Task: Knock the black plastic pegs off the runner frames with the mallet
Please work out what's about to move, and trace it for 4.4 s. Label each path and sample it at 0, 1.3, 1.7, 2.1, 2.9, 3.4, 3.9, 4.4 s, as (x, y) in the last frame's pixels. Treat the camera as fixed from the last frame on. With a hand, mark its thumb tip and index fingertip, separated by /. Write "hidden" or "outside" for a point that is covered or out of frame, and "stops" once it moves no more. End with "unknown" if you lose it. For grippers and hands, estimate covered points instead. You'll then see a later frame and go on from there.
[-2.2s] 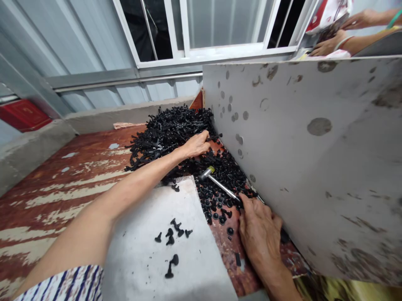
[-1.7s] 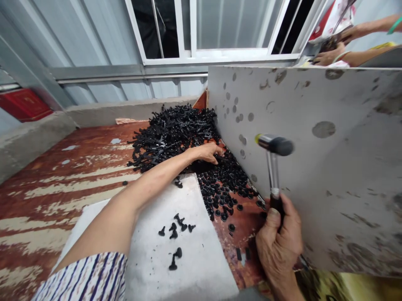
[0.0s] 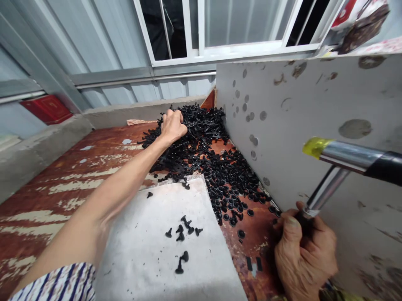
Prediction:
mallet with yellow and black head: (315, 203) (301, 198) (293, 199) (302, 201) (305, 199) (302, 196) (299, 193) (293, 191)
bunch of black plastic pegs: (231, 180) (231, 180) (231, 180) (231, 180) (242, 185) (242, 184) (239, 182) (232, 179)
left hand: (185, 130)/(189, 126) (196, 165)/(200, 159) (186, 162)/(190, 156) (228, 221)/(224, 208) (230, 189)/(224, 177) (227, 190)/(227, 180) (240, 217)/(248, 212) (212, 169)/(215, 164)
right hand: (288, 218)/(291, 210) (282, 219)/(285, 204) (280, 217)/(284, 203) (289, 220)/(291, 206) (296, 220)/(293, 206) (296, 220)/(290, 203) (284, 210)/(282, 197) (290, 209)/(285, 195)

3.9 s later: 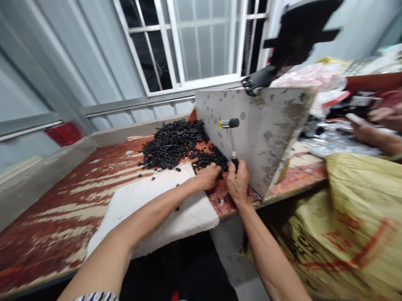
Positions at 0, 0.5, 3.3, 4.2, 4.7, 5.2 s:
mallet with yellow and black head: (233, 152) (231, 152) (229, 152) (247, 153) stops
bunch of black plastic pegs: (210, 161) (208, 162) hidden (208, 163) (204, 162) (202, 162)
left hand: (211, 178)/(217, 176) (194, 157)/(195, 154) unknown
right hand: (227, 161)/(229, 158) (230, 160)/(230, 157) (231, 161)/(229, 155) (236, 163)/(240, 161) (236, 162)/(241, 161) unknown

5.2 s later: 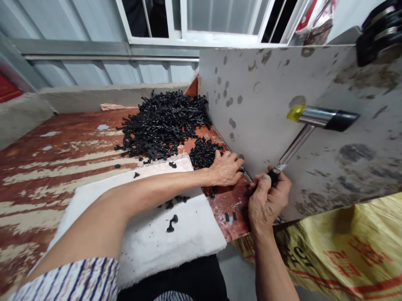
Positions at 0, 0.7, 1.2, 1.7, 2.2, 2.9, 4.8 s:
mallet with yellow and black head: (288, 170) (302, 182) (285, 167) (268, 157) (242, 168) (235, 164) (234, 171)
white folded towel: (148, 222) (148, 222) (148, 222) (148, 222) (148, 222) (148, 222) (135, 217)
left hand: (240, 172)/(238, 166) (248, 188)/(254, 185) (222, 194)/(225, 172) (222, 180)/(226, 164) (217, 157)/(218, 153) (160, 148)/(166, 149) (88, 248)/(96, 213)

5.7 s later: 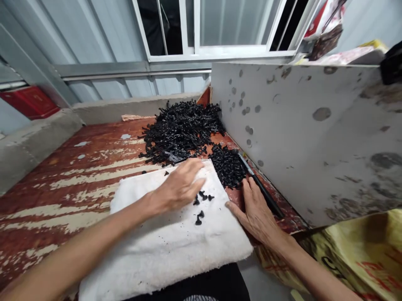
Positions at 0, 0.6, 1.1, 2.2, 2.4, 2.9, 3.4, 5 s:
white folded towel: (173, 226) (176, 219) (173, 208) (175, 204) (181, 205) (179, 207) (179, 210) (178, 207)
left hand: (198, 179)/(206, 169) (162, 187)/(165, 173) (161, 174)/(165, 166) (171, 151)/(170, 136) (155, 185)/(155, 165) (159, 205)/(164, 185) (170, 157)/(186, 154) (180, 172)/(178, 168)
right hand: (230, 201)/(243, 175) (202, 177)/(200, 169) (201, 172)/(200, 162) (201, 171)/(200, 162) (201, 172)/(201, 162) (202, 171)/(199, 162) stops

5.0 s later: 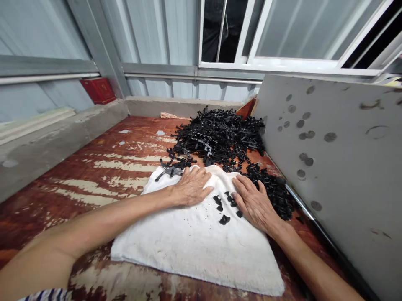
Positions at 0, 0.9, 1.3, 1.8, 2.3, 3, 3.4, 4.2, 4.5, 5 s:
mallet with yellow and black head: (313, 220) (313, 220) (313, 220) (313, 220) (313, 220) (313, 220) (313, 220) (313, 220) (312, 210) (307, 201)
white folded towel: (201, 224) (205, 225) (205, 225) (200, 227) (202, 227) (198, 232) (197, 228) stops
left hand: (212, 186)/(209, 180) (225, 172)/(222, 154) (227, 143)/(220, 134) (215, 178)/(211, 175) (177, 198)/(178, 182) (157, 183)/(159, 176) (171, 161)/(176, 157) (216, 152)/(216, 136) (246, 160)/(242, 162) (273, 169)/(272, 170)
right hand: (235, 191)/(230, 180) (235, 192)/(230, 181) (235, 192)/(230, 180) (235, 192)/(231, 181) (234, 192)/(231, 182) (234, 193)/(232, 182) (234, 193)/(231, 182) (256, 187)/(249, 178) (311, 213)/(296, 200) (309, 206)/(291, 189)

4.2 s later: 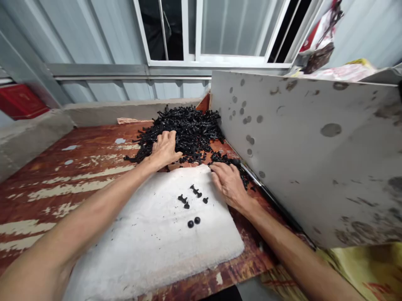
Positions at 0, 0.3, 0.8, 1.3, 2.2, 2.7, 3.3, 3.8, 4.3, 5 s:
mallet with yellow and black head: (263, 188) (258, 180) (255, 174) (249, 170) (259, 184) stops
bunch of black plastic pegs: (231, 170) (231, 170) (231, 170) (231, 178) (230, 178) (235, 170) (185, 191) (188, 200) (190, 197) (190, 197)
left hand: (177, 151)/(174, 136) (204, 153)/(202, 154) (229, 155)/(230, 155) (229, 157)/(226, 156) (231, 154)/(233, 160) (229, 153)/(237, 157) (181, 167)/(188, 166) (187, 174)/(193, 174) (205, 173)/(212, 171) (202, 172)/(208, 170)
right hand: (216, 174)/(210, 167) (258, 182)/(249, 175) (256, 178)/(244, 167) (241, 173)/(241, 167) (224, 164)/(229, 157) (234, 148)/(232, 148) (181, 165)/(184, 158) (228, 188)/(218, 169) (222, 182)/(216, 168) (214, 169)/(206, 163)

